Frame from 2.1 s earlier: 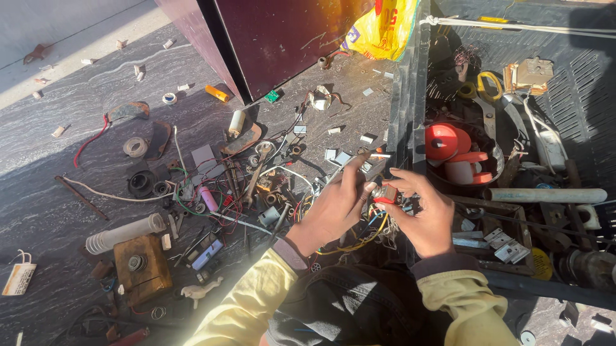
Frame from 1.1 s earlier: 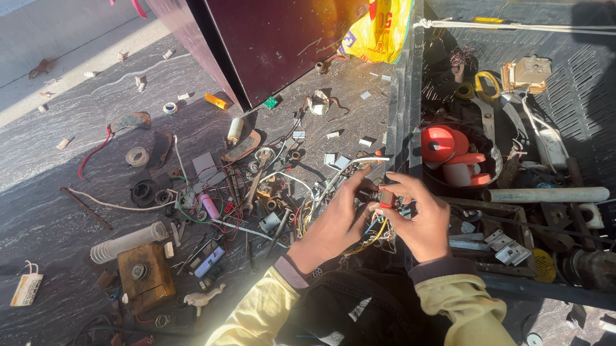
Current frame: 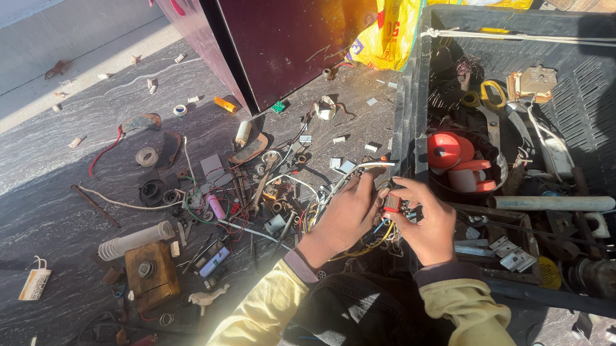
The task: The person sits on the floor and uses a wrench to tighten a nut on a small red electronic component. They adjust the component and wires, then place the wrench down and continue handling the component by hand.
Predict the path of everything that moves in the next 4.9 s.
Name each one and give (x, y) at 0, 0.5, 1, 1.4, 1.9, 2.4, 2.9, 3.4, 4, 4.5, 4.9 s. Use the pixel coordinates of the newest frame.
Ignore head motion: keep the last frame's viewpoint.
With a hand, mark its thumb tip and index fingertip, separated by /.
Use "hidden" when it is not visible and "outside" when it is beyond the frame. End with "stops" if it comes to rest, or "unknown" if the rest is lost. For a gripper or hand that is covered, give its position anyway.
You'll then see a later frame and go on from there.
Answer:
small red electronic component with wires: (393, 204) (393, 202) (392, 206) (391, 204) (389, 204) (389, 204) (390, 204) (387, 203) (389, 201) (384, 211) (381, 211)
small thin metal wrench: (381, 183) (383, 181) (390, 177) (386, 178) (386, 185) (381, 188) (374, 191) (372, 194) (371, 190) (374, 197) (369, 200)
left hand: (384, 196)/(375, 173) (381, 208)/(383, 176) (388, 205)/(385, 175) (379, 213)/(383, 176) (369, 215)/(384, 184) (380, 209)/(375, 186) (378, 196)/(373, 169) (363, 194)/(349, 157) (379, 195)/(355, 155) (382, 208)/(371, 157) (374, 209)/(364, 161)
right hand: (387, 209)/(397, 178) (389, 210)/(400, 179) (388, 214)/(397, 181) (387, 211)/(400, 179) (384, 212)/(400, 180) (385, 216)/(395, 181) (383, 212)/(396, 181) (381, 212)/(393, 182) (383, 209)/(390, 185) (386, 211)/(393, 200) (389, 211)/(395, 207)

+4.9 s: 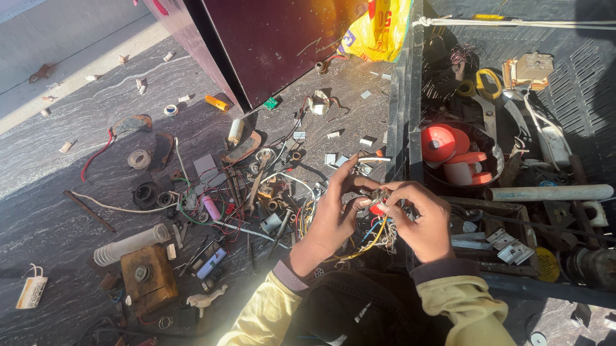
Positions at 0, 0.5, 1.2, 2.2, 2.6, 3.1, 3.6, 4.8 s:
small thin metal wrench: (366, 195) (371, 197) (373, 195) (372, 190) (373, 191) (376, 191) (378, 190) hidden
left hand: (371, 204)/(359, 156) (363, 207)/(370, 174) (375, 210)/(369, 175) (377, 201)/(368, 171) (378, 198)/(370, 171) (380, 203)/(378, 170) (381, 197)/(378, 166) (383, 189)/(385, 172)

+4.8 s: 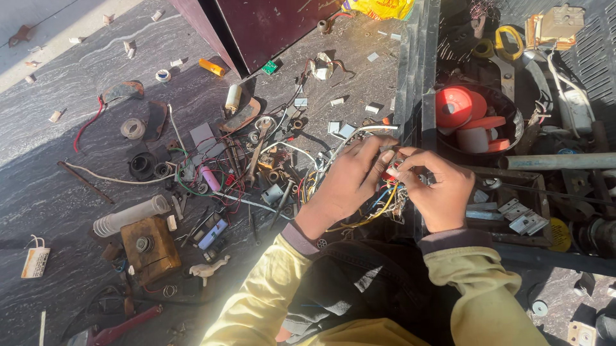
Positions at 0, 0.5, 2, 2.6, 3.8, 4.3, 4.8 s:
small red electronic component with wires: (391, 173) (391, 172) (396, 171) (374, 182) stops
left hand: (389, 158)/(391, 140) (380, 150)/(373, 134) (370, 161)/(365, 140) (395, 165)/(381, 143) (433, 156)/(421, 120) (361, 206)/(326, 170) (310, 241)/(264, 212)
right hand: (401, 169)/(405, 164) (399, 168)/(403, 164) (402, 167)/(409, 162) (411, 158)/(419, 153) (439, 137)/(440, 128) (408, 123)/(407, 119) unknown

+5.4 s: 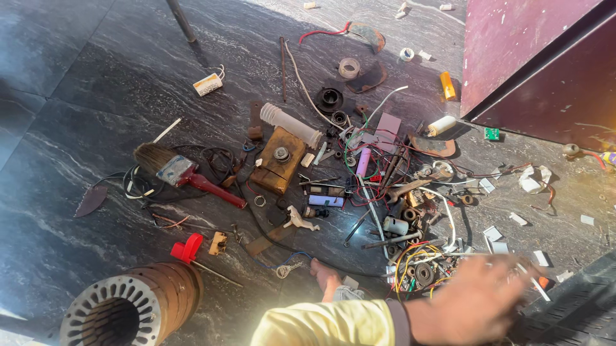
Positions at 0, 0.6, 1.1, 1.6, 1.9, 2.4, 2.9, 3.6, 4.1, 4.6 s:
brown wooden block: (279, 161) (284, 152) (263, 140) (262, 134) stops
black plastic crate of tools: (582, 312) (582, 312) (582, 312) (582, 312) (582, 312) (582, 312) outside outside outside outside
left hand: (498, 300)/(525, 246) (291, 178)/(265, 135) (272, 133)/(240, 122) (374, 180)/(378, 151) outside outside outside outside outside outside
right hand: (551, 300)/(547, 299) (562, 301)/(553, 302) (562, 312)/(550, 313) outside outside outside outside outside outside outside

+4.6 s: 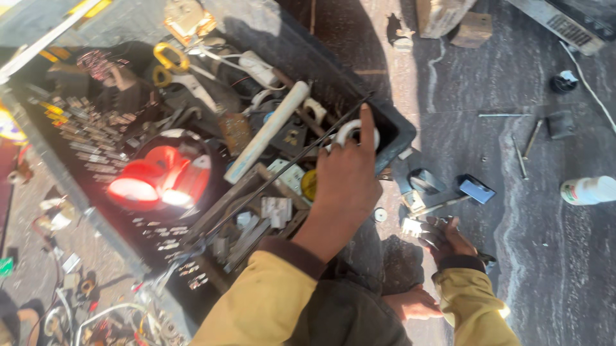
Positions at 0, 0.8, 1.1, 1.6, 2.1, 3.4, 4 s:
black plastic crate of tools: (212, 130) (252, 107) (251, 110) (288, 76) (288, 70) (213, 120) (171, 178)
left hand: (366, 175)/(359, 109) (290, 314)/(281, 301) outside outside outside outside (237, 330)/(211, 339)
right hand: (452, 212)/(434, 214) (358, 137)/(358, 133) (285, 201)/(290, 194) (317, 176)/(316, 166) (320, 158)/(322, 144) (269, 235)/(269, 231) (264, 248)/(259, 245)

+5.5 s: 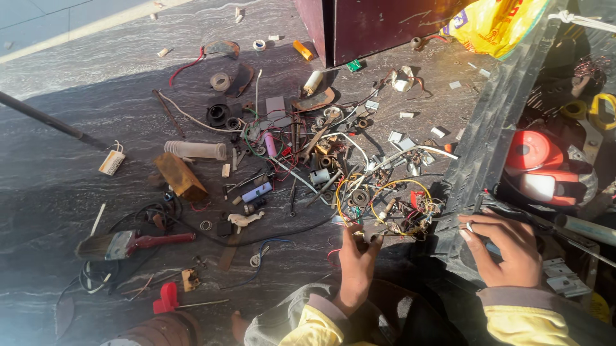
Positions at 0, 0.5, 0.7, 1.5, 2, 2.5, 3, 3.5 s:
small white plastic cylinder: (358, 234) (372, 235) (369, 239) (350, 221) (373, 185) stops
left hand: (381, 237)/(362, 226) (373, 229)/(366, 219) (374, 235)/(364, 220) (362, 214)/(344, 200) (358, 210)/(339, 193) (305, 192)/(290, 177) (260, 187)/(245, 170) (245, 194)/(232, 178)
right hand: (464, 234)/(468, 227) (465, 229)/(469, 224) (463, 228)/(469, 222) (422, 216)/(429, 213) (423, 201)/(431, 199) (423, 199)/(427, 191) (428, 196)/(432, 185) (460, 174)/(465, 171)

